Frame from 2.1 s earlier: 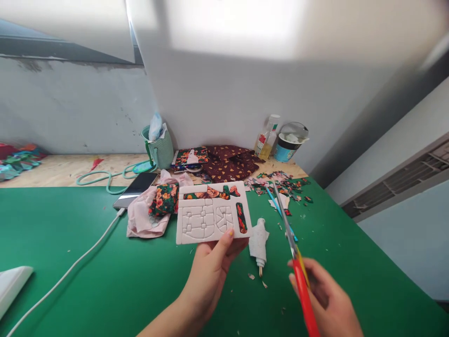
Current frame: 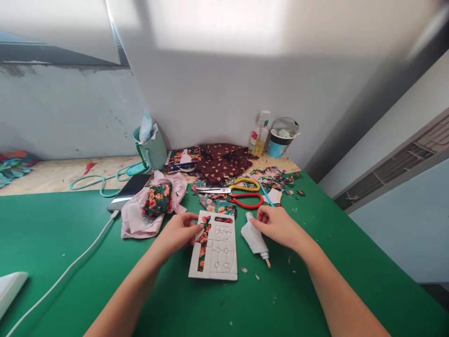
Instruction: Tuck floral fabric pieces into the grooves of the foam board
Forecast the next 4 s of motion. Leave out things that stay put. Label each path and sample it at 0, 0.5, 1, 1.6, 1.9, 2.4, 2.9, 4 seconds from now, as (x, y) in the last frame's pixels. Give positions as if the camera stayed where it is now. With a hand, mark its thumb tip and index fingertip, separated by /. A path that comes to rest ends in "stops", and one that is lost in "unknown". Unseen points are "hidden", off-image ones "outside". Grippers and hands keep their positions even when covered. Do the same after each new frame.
white grooved foam board: (215, 245) (226, 247) (229, 248) (229, 248) (231, 246) (229, 242) (212, 220) (212, 220)
white wrapped tucking tool: (254, 239) (259, 235) (258, 233) (251, 222) (247, 215) stops
green floral fabric piece: (217, 204) (217, 204) (217, 204) (216, 205) (215, 206) (191, 199) (211, 224) (214, 233)
left hand: (207, 228)/(204, 224) (212, 225)/(208, 222) (202, 221)/(207, 208) (205, 216)/(211, 215) (201, 207)/(208, 207) (181, 190)/(187, 187) (207, 205)/(205, 202) (202, 229)/(213, 226)
right hand: (252, 219)/(259, 224) (255, 223)/(259, 224) (254, 221)/(258, 223) (234, 255)/(226, 229) (234, 265)/(223, 237) (232, 256)/(223, 231) (215, 249)/(222, 206) (231, 251)/(227, 235)

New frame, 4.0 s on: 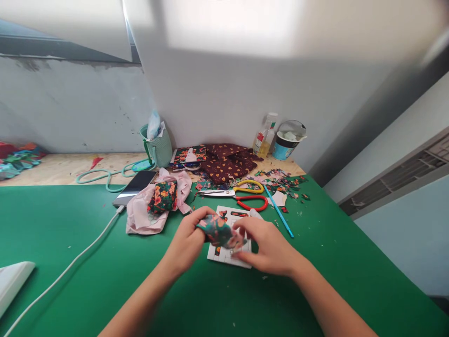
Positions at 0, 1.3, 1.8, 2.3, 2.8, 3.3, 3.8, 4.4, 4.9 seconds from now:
green floral fabric piece: (221, 232) (225, 239) (234, 251) (233, 258) (226, 256) (227, 255) (238, 252) (239, 248) (214, 287)
left hand: (209, 228)/(219, 225) (230, 220)/(232, 230) (225, 247)/(233, 249) (239, 247)/(239, 240) (232, 232)/(235, 228) (230, 242)/(237, 225) (228, 261)/(241, 243) (221, 217)/(223, 215) (224, 217)/(237, 215)
right hand: (236, 251)/(233, 236) (234, 242)/(229, 211) (246, 228)/(243, 218) (245, 238)/(248, 231) (244, 228)/(234, 215) (244, 234)/(241, 220) (266, 201)/(268, 200) (280, 199)/(271, 207) (240, 296)/(223, 224)

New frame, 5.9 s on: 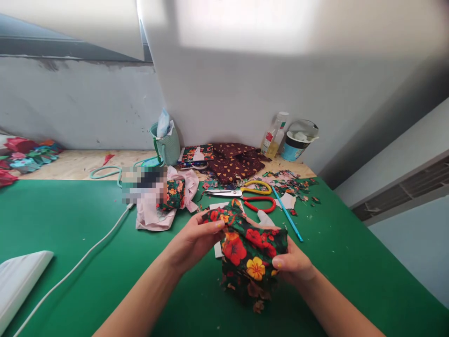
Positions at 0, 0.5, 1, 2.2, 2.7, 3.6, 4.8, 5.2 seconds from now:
green floral fabric piece: (247, 252) (229, 248) (233, 254) (238, 287) (233, 291) stops
left hand: (226, 224)/(229, 218) (227, 212)/(226, 209) (237, 220)/(237, 214) (253, 292)/(254, 302) (227, 231)/(224, 237) (239, 233)/(242, 221) (231, 227)/(231, 232) (232, 231)/(229, 232)
right hand: (273, 264)/(238, 222) (263, 244)/(231, 236) (245, 233)/(244, 222) (248, 235)/(245, 226) (254, 243)/(250, 241) (245, 236)/(244, 231) (245, 229)/(249, 230) (244, 230)/(248, 232)

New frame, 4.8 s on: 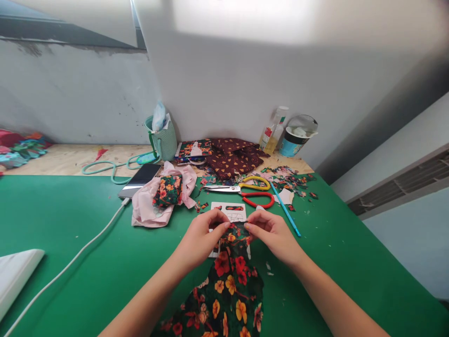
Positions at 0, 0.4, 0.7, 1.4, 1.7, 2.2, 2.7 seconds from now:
left hand: (230, 223)/(230, 228) (231, 227)/(228, 228) (230, 232)/(226, 232) (221, 223)/(223, 228) (217, 219)/(221, 217) (214, 219)/(220, 214) (152, 179)/(146, 182)

